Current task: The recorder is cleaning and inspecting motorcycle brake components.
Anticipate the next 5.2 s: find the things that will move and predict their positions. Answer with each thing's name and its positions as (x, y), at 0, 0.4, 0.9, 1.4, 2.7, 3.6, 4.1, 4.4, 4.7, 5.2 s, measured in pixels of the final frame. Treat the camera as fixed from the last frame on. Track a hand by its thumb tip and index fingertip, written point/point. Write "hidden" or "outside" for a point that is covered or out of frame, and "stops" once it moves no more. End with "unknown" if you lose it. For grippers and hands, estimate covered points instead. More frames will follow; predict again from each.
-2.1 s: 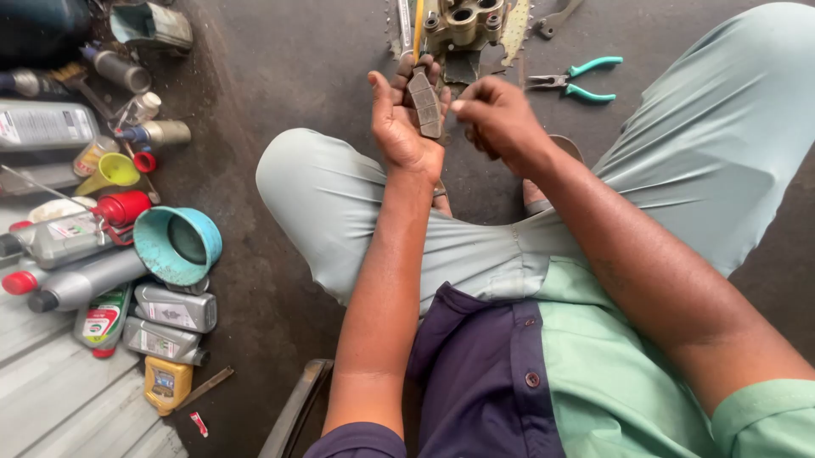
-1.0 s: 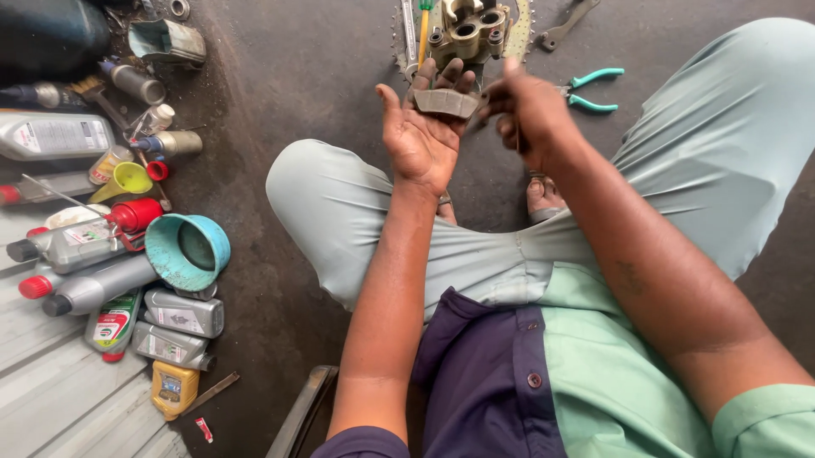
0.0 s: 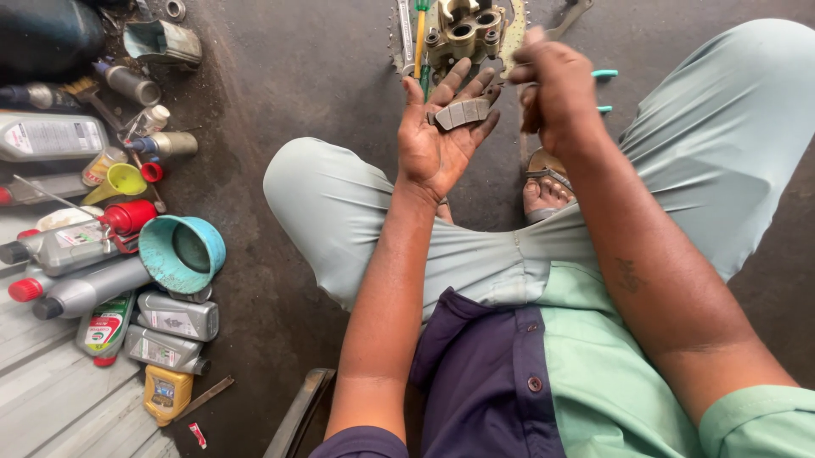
grey grooved brake pad: (463, 113) (454, 110) (459, 105) (451, 101) (461, 109) (465, 111) hidden hidden hidden (451, 118)
small orange-backed sandpaper piece: hidden (477, 114) (492, 92) (551, 61) (496, 69) (477, 78) hidden hidden hidden (460, 97)
left hand: (403, 82)/(469, 62) (401, 84)/(462, 65) (440, 88)/(465, 55) (425, 86)/(453, 53) (396, 87)/(474, 68) (435, 94)/(471, 78) (438, 85)/(469, 67) (437, 95)/(465, 75) (435, 92)/(462, 74) (431, 93)/(471, 79)
right hand: (528, 50)/(520, 55) (472, 89)/(483, 66) (469, 97)/(488, 60) (540, 39)/(526, 28) (499, 48)/(508, 51) (482, 64)/(491, 69) (462, 114)/(463, 101) (459, 115)/(461, 101) (451, 128)/(454, 113) (476, 72)/(482, 80)

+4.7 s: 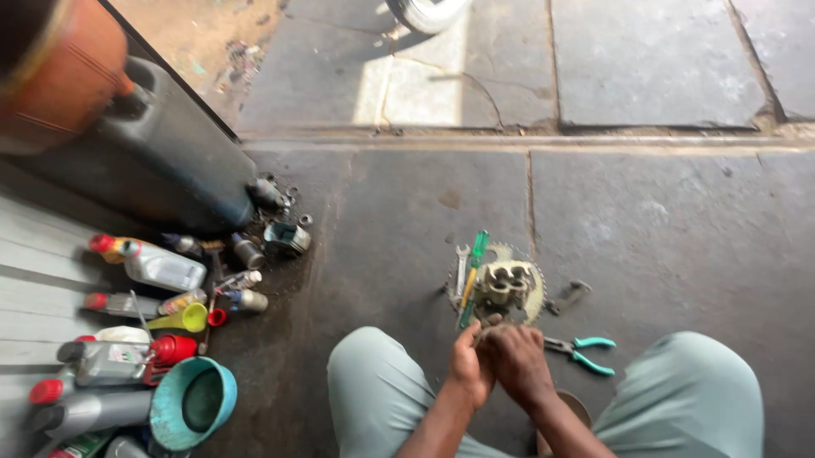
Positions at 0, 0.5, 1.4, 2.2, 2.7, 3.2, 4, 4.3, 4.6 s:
small orange-backed sandpaper piece: hidden (494, 331) (496, 328) (505, 320) (484, 340) (526, 318) (498, 325) (496, 321) (488, 331)
right hand: (484, 351)/(488, 340) (508, 318)/(511, 324) (502, 319)/(510, 319) (501, 322)/(506, 333) (486, 340)/(493, 343) (516, 310)/(525, 317) (493, 328)/(503, 337) stops

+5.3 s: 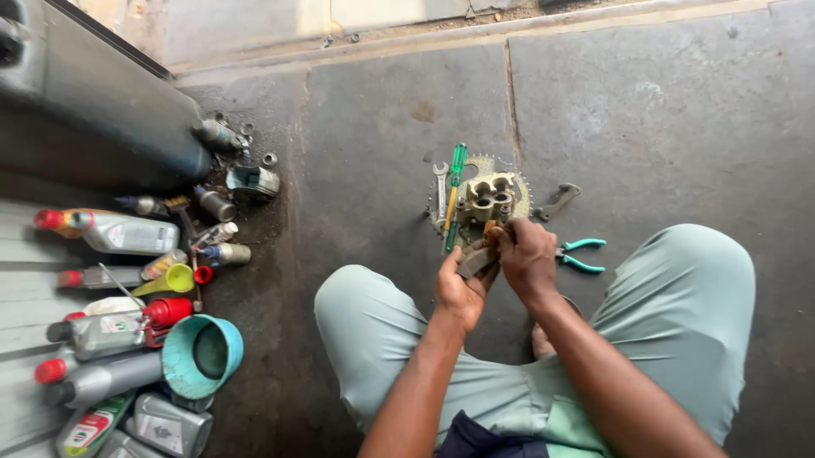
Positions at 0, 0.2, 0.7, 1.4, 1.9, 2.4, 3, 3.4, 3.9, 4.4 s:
small orange-backed sandpaper piece: (495, 233) (476, 249) (499, 244) (471, 260) (482, 242) (489, 231) (483, 238) (493, 229) (488, 233) (460, 266)
right hand: (493, 234)/(500, 241) (483, 248)/(491, 255) (489, 235)/(499, 237) (473, 249)/(484, 252) (480, 239)/(494, 244) (486, 233)/(500, 236) (478, 240)/(490, 243) (487, 231)/(501, 240) (485, 234)/(497, 239) (469, 251)/(481, 252)

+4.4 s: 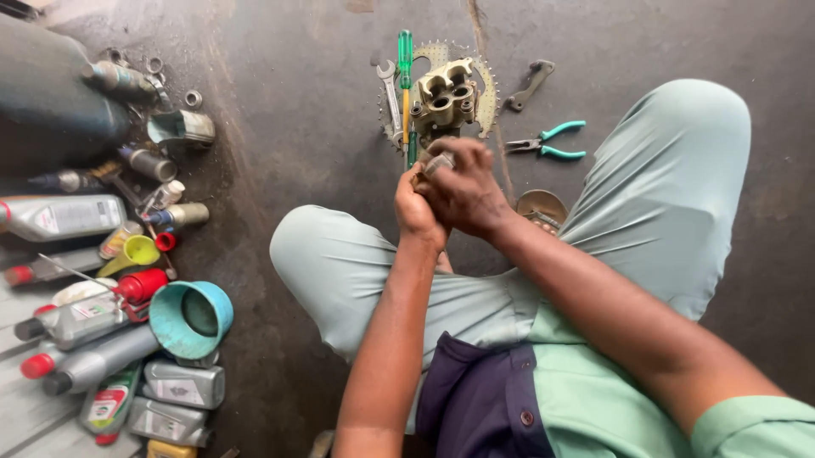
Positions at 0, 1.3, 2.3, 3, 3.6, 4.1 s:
grey grooved brake pad: (427, 176) (439, 168) (441, 170) (429, 169) (433, 169) (444, 170)
small orange-backed sandpaper piece: (425, 184) (450, 139) (459, 132) (427, 180) (430, 178) (464, 129)
right hand: (432, 165)/(446, 163) (446, 143)/(462, 150) (451, 139)/(465, 148) (436, 166)/(456, 170) (441, 162)/(455, 161) (456, 134)/(465, 142)

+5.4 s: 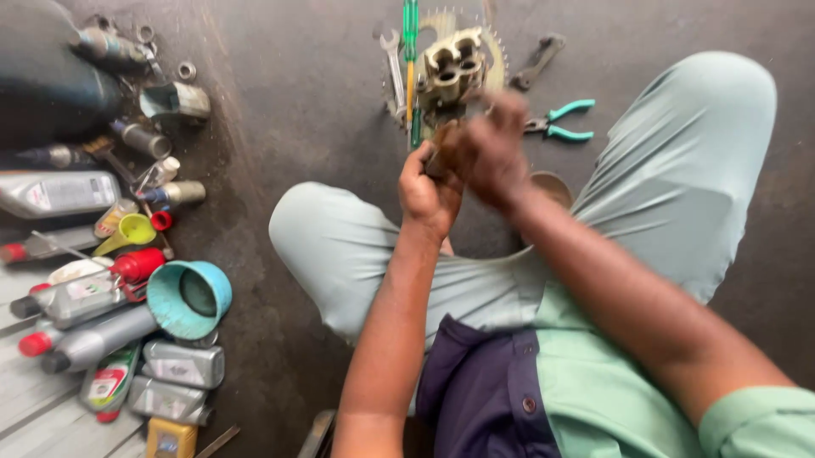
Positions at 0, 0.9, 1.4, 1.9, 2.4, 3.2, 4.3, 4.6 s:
small orange-backed sandpaper piece: (451, 142) (450, 129) (457, 118) (426, 161) (464, 115) (457, 123) (428, 164) (428, 165)
right hand: (453, 131)/(462, 134) (454, 130)/(466, 132) (457, 131)/(470, 133) (443, 143)/(458, 138) (461, 117)/(473, 128) (455, 124)/(469, 129) (439, 153)/(455, 151) (434, 154)/(452, 154)

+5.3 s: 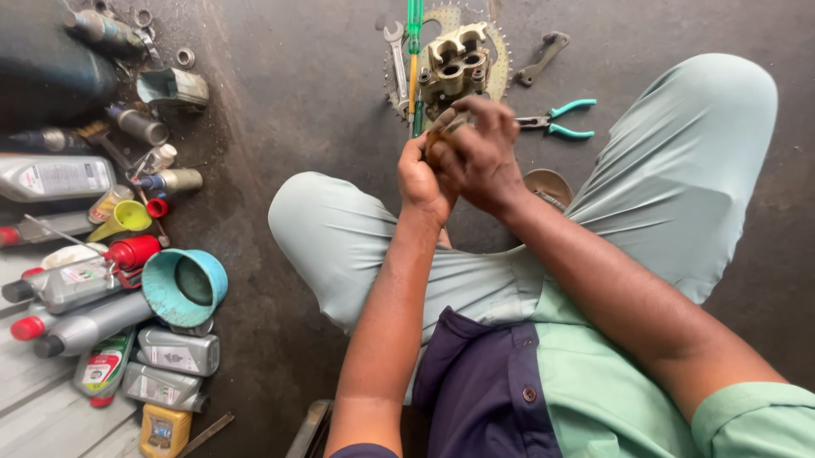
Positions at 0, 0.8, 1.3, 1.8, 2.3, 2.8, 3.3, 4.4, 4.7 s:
small orange-backed sandpaper piece: (437, 149) (466, 132) (464, 132) (461, 126) (464, 137) (464, 147) (469, 139) (464, 148) (461, 137)
right hand: (442, 139)/(457, 137) (454, 130)/(455, 121) (456, 134)/(459, 130) (456, 127)/(460, 126) (459, 136)/(463, 134) (463, 147)/(468, 140) (458, 145)/(468, 142) (455, 152)/(461, 147) (451, 143)/(459, 138)

